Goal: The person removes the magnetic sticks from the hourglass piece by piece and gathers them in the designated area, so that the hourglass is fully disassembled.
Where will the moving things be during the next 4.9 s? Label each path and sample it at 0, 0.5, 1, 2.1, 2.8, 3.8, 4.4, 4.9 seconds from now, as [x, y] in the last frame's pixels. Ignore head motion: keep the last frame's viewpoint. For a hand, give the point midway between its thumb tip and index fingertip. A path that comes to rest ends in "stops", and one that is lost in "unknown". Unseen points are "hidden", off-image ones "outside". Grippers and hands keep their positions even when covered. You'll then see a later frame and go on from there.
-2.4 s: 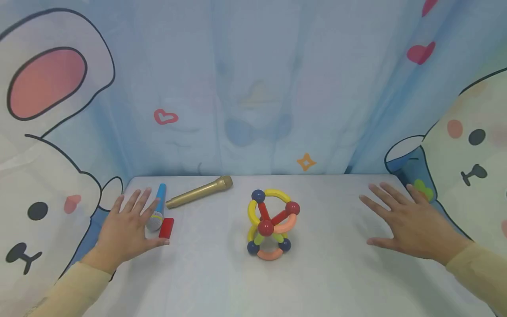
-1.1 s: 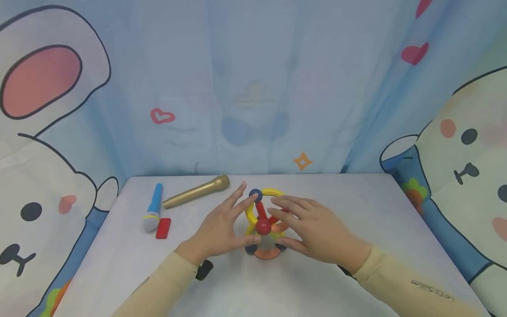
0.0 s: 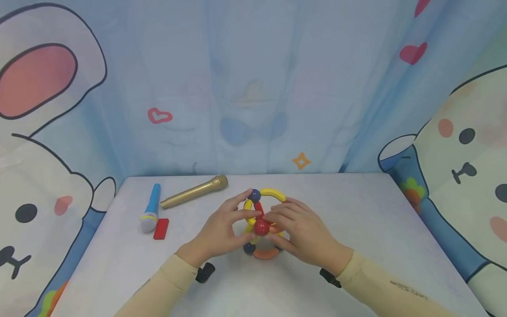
yellow curved magnetic stick: [248, 211] [250, 215] [253, 218] [256, 223] [257, 224] stops

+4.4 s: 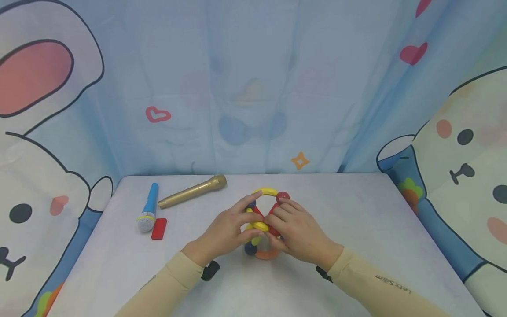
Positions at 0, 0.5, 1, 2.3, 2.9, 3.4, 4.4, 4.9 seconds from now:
yellow curved magnetic stick: [258, 225] [258, 226] [257, 224] [256, 223] [256, 221] [256, 224] [215, 239] [207, 248]
left hand: [278, 228] [277, 228] [277, 228] [274, 221] [274, 221] [272, 222] [236, 239] [227, 249]

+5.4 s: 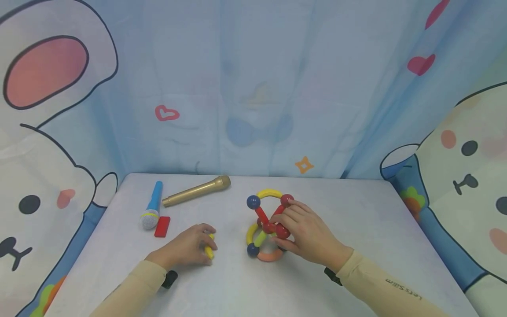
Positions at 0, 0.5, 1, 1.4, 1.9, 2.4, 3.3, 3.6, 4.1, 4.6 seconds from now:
dark blue magnetic ball: [253, 202] [253, 202] [253, 202] [253, 201] [253, 202] [253, 202] [252, 206] [252, 207] [251, 212] [250, 222]
left hand: [229, 252] [226, 251] [235, 240] [259, 227] [268, 201] [271, 204] [272, 203] [271, 203] [271, 205] [270, 211]
right hand: [286, 231] [289, 231] [290, 230] [291, 230] [292, 230] [292, 230] [297, 229] [298, 227] stops

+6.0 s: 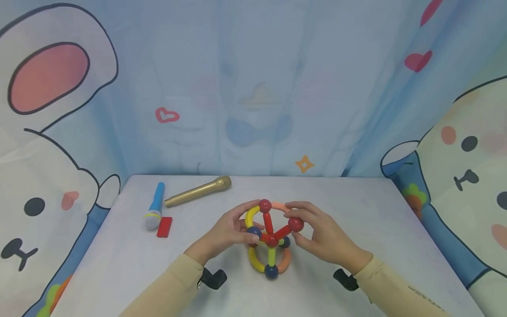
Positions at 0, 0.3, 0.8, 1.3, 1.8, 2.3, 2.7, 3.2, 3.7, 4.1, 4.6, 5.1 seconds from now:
magnetic stick hourglass: [272, 239] [272, 239] [273, 240] [275, 241] [275, 242] [275, 243] [275, 243] [275, 243] [275, 243] [275, 235] [274, 229] [273, 228]
dark blue magnetic ball: [253, 233] [255, 234] [257, 241] [261, 243] [261, 246] [262, 248] [262, 249] [261, 249] [263, 250] [268, 245] [272, 241] [272, 239]
right hand: [301, 224] [301, 222] [302, 222] [302, 220] [303, 217] [304, 219] [302, 222] [304, 225] [301, 224] [301, 214] [297, 209] [296, 207]

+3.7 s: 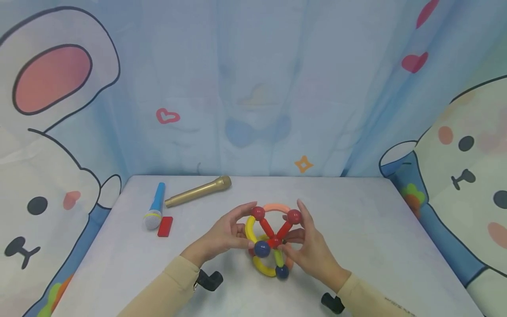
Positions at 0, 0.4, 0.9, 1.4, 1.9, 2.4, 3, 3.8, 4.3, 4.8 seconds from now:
magnetic stick hourglass: [274, 241] [274, 234] [273, 228] stops
dark blue magnetic ball: [262, 248] [267, 243] [272, 240] [271, 238] [275, 239] stops
right hand: [300, 223] [300, 213] [296, 208] [295, 207] [302, 210] [281, 240] stops

